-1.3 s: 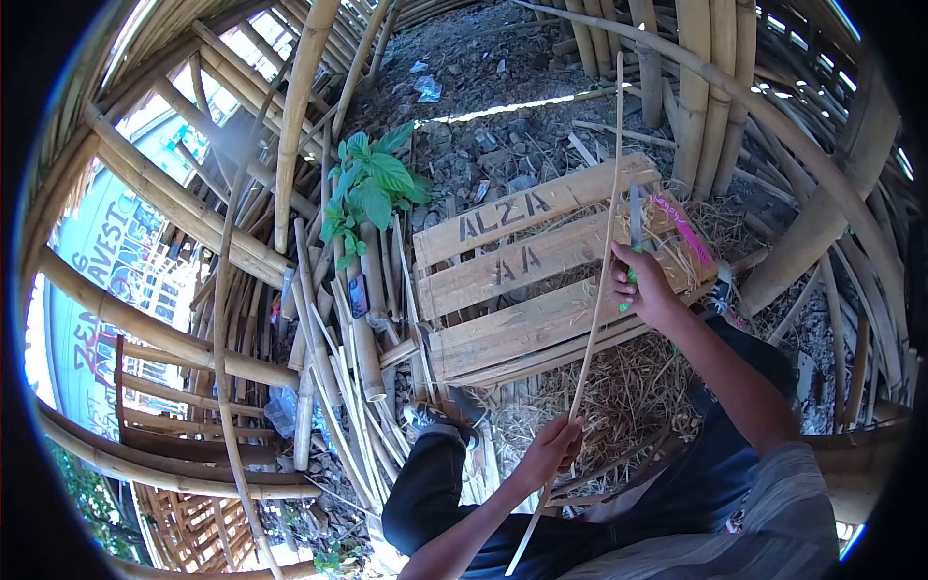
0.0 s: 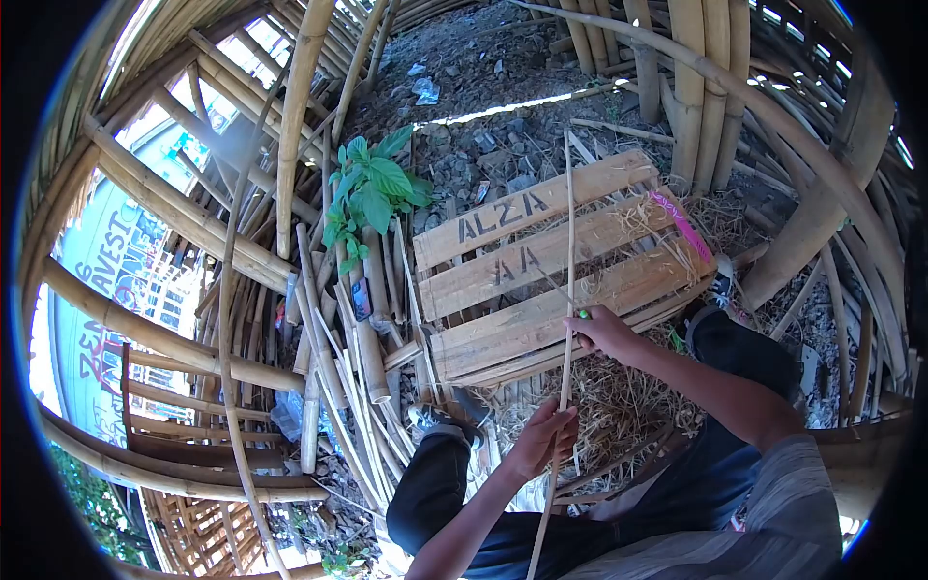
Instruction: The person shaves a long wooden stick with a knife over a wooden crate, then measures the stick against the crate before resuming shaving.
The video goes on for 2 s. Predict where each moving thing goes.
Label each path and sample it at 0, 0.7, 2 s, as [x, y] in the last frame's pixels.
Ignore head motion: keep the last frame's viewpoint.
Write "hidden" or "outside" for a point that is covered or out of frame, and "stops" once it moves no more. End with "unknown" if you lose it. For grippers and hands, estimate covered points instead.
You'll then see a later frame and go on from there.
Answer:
green-handled knife: [566, 296] [570, 305] [570, 316]

